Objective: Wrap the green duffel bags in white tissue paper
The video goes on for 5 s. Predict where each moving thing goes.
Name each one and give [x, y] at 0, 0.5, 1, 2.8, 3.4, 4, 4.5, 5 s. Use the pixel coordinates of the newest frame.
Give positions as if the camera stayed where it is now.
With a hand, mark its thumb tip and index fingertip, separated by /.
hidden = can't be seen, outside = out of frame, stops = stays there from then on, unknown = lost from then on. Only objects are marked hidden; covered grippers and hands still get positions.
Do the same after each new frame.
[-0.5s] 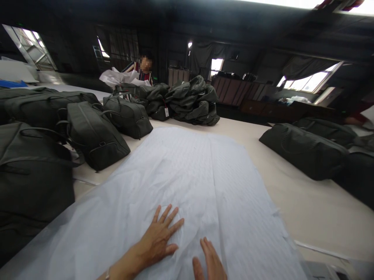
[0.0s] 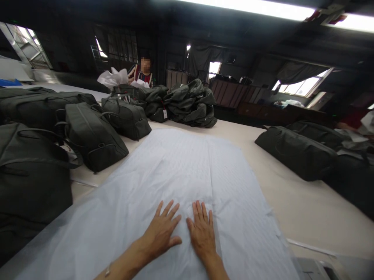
white tissue paper sheet: [174, 198] [173, 201] [173, 201] [174, 205] [174, 197] [172, 196] [174, 217] [154, 277]
left hand: [181, 241]/[187, 218] [195, 207]/[199, 202] [197, 204]/[201, 196] [203, 215]/[203, 197] [206, 216]/[204, 195] [206, 198]/[204, 183] [185, 179]/[185, 168] unknown
right hand: [190, 220]/[195, 205] [192, 216]/[195, 202] [191, 216]/[196, 202] [277, 246]/[273, 243] [204, 187]/[208, 186] [246, 206]/[250, 197] unknown

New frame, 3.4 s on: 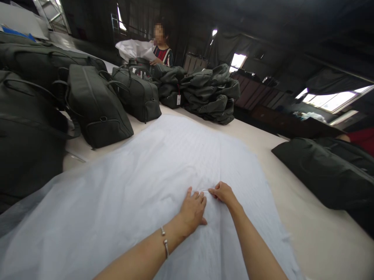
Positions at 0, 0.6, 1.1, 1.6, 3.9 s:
white tissue paper sheet: [172, 193] [171, 192] [173, 223] outside [141, 267]
left hand: [208, 225]/[208, 199] [210, 204]/[210, 186] [193, 180]/[195, 166] unknown
right hand: [209, 191]/[214, 190] [264, 230]/[268, 218] unknown

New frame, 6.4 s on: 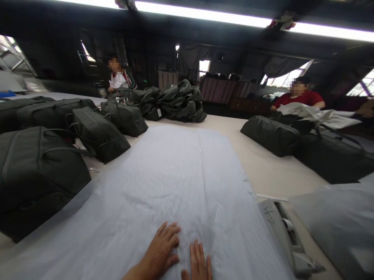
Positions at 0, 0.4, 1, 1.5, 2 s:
white tissue paper sheet: [167, 198] [171, 207] [166, 210] [167, 215] [168, 213]
left hand: [177, 260]/[178, 248] outside/[174, 271] outside outside [153, 249]/[145, 261]

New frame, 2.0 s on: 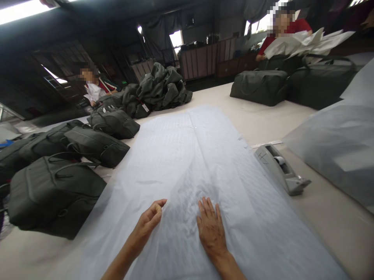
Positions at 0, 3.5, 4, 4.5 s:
white tissue paper sheet: [172, 185] hidden [165, 169] [166, 182]

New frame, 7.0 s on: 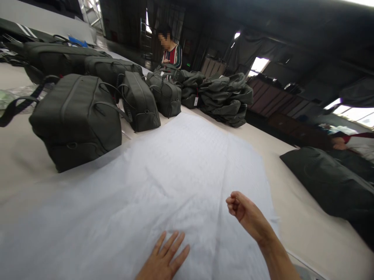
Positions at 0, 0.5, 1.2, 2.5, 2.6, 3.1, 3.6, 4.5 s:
white tissue paper sheet: [172, 191] [172, 191] [172, 191] [172, 190] [172, 190] [173, 185] [169, 198] [159, 208]
left hand: [183, 275]/[188, 249] outside/[231, 262] [213, 279]/outside [170, 273]/[186, 248] [171, 274]/[187, 245] [189, 259]/[196, 222] [173, 238]/[181, 220] unknown
right hand: [236, 191]/[232, 197] [240, 249]/[235, 243] outside [218, 188]/[225, 189] [220, 186]/[227, 185] [202, 188]/[210, 178] [220, 198]/[228, 183] outside

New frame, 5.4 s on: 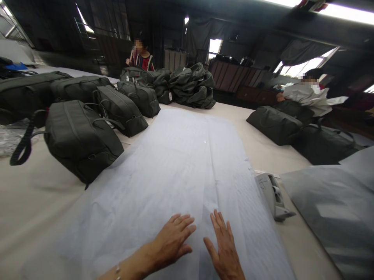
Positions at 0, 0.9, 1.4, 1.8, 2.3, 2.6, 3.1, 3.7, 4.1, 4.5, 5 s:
white tissue paper sheet: [169, 183] [169, 183] [169, 183] [169, 183] [169, 183] [169, 183] [172, 192] [174, 191] [174, 180] [180, 181] [173, 189]
left hand: [189, 256]/[195, 234] [194, 264]/[200, 229] [196, 251]/[200, 227] [196, 248]/[198, 228] [199, 250]/[202, 229] [199, 253]/[202, 229] [199, 251]/[201, 230] [202, 246]/[204, 223] [194, 226]/[195, 212] outside/[186, 270] outside
right hand: [207, 239]/[209, 217] [232, 228]/[236, 214] [288, 204]/[287, 207] [294, 208]/[291, 211] unknown

